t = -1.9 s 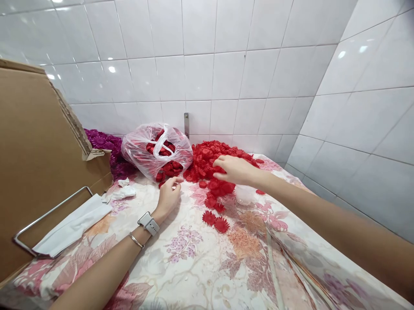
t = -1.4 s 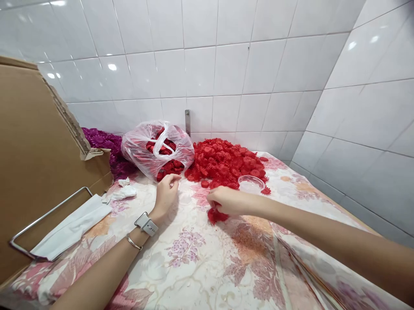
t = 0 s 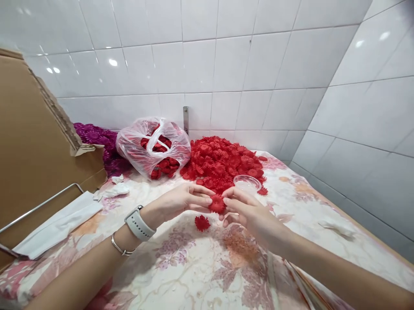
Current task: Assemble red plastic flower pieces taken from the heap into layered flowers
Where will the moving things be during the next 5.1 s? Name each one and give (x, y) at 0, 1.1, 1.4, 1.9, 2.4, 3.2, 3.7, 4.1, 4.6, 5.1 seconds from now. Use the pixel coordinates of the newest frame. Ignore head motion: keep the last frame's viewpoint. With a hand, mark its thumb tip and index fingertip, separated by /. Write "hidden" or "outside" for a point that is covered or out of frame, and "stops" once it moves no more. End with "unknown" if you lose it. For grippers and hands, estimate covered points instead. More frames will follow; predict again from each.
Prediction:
stack of red plastic flower pieces: (217, 204) (234, 215) (234, 219) (237, 233) (232, 213) (206, 210) (196, 201) (189, 206) (198, 208) (191, 209)
left hand: (213, 203)/(218, 198) (226, 220)/(236, 220) (223, 231)/(242, 230) (229, 251)/(244, 250) (232, 216)/(224, 207) (209, 190)/(214, 207) (201, 190)/(199, 208) (200, 188)/(190, 203) (206, 187)/(207, 201) (201, 196)/(191, 212)
right hand: (221, 199)/(224, 202) (250, 222)/(239, 223) (248, 229)/(243, 230) (257, 238)/(248, 247) (238, 213)/(236, 209) (245, 218)/(238, 214) (245, 219)/(237, 220) (243, 221)/(235, 222) stops

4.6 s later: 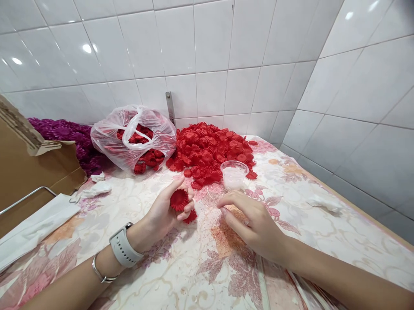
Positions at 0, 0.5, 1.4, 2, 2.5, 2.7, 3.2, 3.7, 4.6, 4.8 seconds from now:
stack of red plastic flower pieces: (179, 201) (172, 203) (201, 241) (223, 200) (225, 211) (222, 200) (242, 200) (238, 204) (245, 199) (242, 201)
left hand: (187, 178)/(189, 192) (183, 188)/(172, 206) (209, 199)/(230, 212) (187, 213)/(192, 219) (174, 160)/(175, 155) (159, 167)/(160, 164) (170, 179)/(171, 173) (173, 180)/(173, 175) stops
right hand: (228, 209)/(220, 211) (227, 211)/(219, 213) (210, 244)/(196, 232) (222, 200)/(214, 194) (221, 206)/(219, 214) (224, 197)/(212, 191) (234, 183)/(241, 205) (231, 188)/(229, 202) (235, 184)/(250, 209) (233, 181)/(234, 197)

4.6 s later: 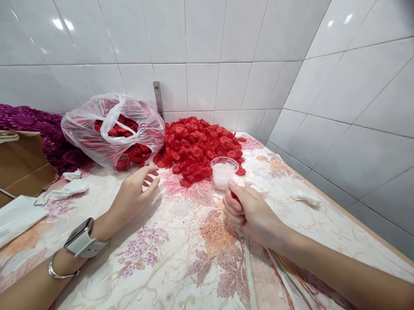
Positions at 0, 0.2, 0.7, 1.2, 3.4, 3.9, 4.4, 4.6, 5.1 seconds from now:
stack of red plastic flower pieces: (235, 197) (232, 200) (235, 203) (225, 205) hidden hidden (200, 187) (195, 191) (191, 195)
left hand: (160, 177)/(160, 172) (160, 178)/(160, 173) (160, 178)/(161, 172) (161, 178)/(160, 172) (197, 208)/(199, 210) (195, 213)/(202, 213) (182, 178)/(201, 180) (192, 188)/(197, 180) (187, 191)/(196, 190)
right hand: (224, 181)/(240, 207) (223, 179)/(223, 195) (224, 183)/(230, 196) (219, 182)/(214, 205) unknown

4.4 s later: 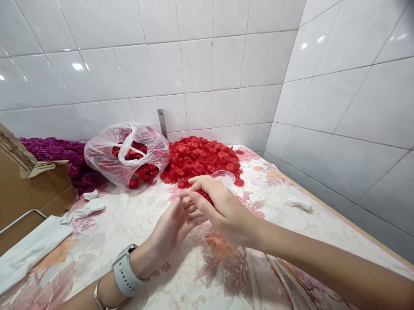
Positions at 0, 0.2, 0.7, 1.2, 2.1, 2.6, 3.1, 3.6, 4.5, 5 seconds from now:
stack of red plastic flower pieces: (203, 197) (199, 202) (197, 206) (197, 210) (201, 210) (211, 213) (229, 166) (228, 169) (227, 166) (219, 186)
left hand: (189, 192)/(204, 193) (197, 199)/(201, 192) (193, 203)/(200, 201) (197, 206)/(206, 202) (193, 203)/(203, 204) (184, 200)/(190, 202) stops
right hand: (191, 192)/(187, 201) (194, 185)/(190, 191) (219, 185)/(224, 187) (200, 202)/(191, 210) (201, 212)/(197, 206) (205, 210)/(206, 215) (235, 172)/(223, 165) (229, 172)/(218, 168) (228, 170)/(219, 165) (216, 188)/(208, 180)

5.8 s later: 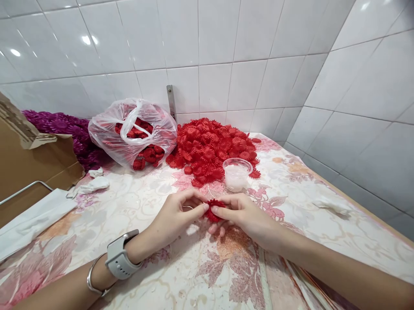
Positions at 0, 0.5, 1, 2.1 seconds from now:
left hand: (209, 205)/(210, 205) (215, 214)/(216, 209) (202, 200)/(205, 202) (200, 197)/(202, 201)

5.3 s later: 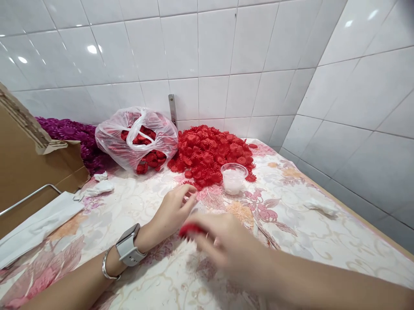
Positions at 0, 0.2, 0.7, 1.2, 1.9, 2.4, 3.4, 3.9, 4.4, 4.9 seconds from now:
stack of red plastic flower pieces: (192, 231) (211, 206) (216, 208) (221, 215) (221, 215) (226, 214) (222, 216) (227, 211) (229, 204) (225, 204)
thin red plastic flower layer: hidden hidden hidden hidden hidden hidden hidden (198, 201) (186, 185) (184, 186)
left hand: (195, 195)/(200, 196) (199, 191)/(203, 198) (210, 209)/(212, 206) (213, 215)/(217, 211) (217, 216)/(217, 212) (218, 220)/(219, 211) (223, 229)/(218, 212) (202, 197)/(201, 204) (188, 189)/(189, 185) (176, 187)/(181, 175)
right hand: (196, 225)/(186, 230) (208, 205)/(202, 208) (212, 207)/(210, 211) (212, 211)/(215, 219) (210, 210)/(216, 221) (212, 206)/(218, 220) (215, 217)/(223, 227) (218, 204)/(217, 213) (218, 201)/(224, 210) (218, 199)/(220, 211)

